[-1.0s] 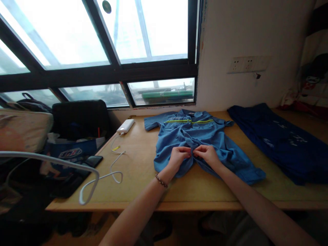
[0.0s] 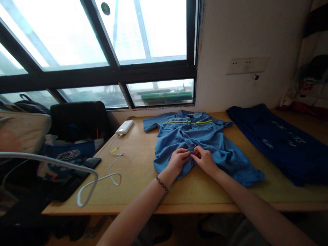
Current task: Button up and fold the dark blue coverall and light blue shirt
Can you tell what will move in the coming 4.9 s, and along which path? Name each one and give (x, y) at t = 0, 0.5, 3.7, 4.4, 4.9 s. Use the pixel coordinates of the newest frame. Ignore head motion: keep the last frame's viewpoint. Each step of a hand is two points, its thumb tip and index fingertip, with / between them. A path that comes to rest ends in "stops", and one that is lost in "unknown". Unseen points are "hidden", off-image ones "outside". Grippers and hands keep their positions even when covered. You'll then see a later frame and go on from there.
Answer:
light blue shirt with yellow stripe: (194, 141) (194, 143) (193, 170) (194, 166) (195, 167)
right hand: (192, 155)/(194, 155) (194, 149)/(196, 156) (198, 142)/(201, 138) (222, 128)/(225, 129) (210, 126)/(209, 123)

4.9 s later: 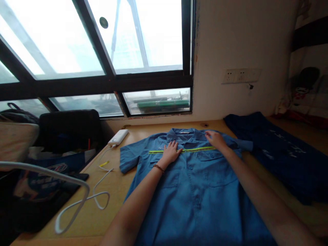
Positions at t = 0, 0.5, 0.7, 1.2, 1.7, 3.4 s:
left hand: (182, 149)/(179, 143) (175, 147)/(170, 141) (175, 147)/(170, 141) unknown

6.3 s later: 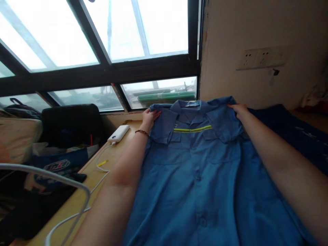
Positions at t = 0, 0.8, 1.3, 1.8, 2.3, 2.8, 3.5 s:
light blue shirt with yellow stripe: (198, 174) (207, 194) (218, 217) (219, 220) (216, 207) (217, 212) (212, 207)
left hand: (158, 112)/(156, 110) (137, 206)/(152, 198) outside/(138, 245) outside (163, 233)/(162, 235) outside/(215, 222) (137, 239)/(136, 214)
right hand: (230, 100)/(234, 103) (288, 202)/(264, 194) unknown

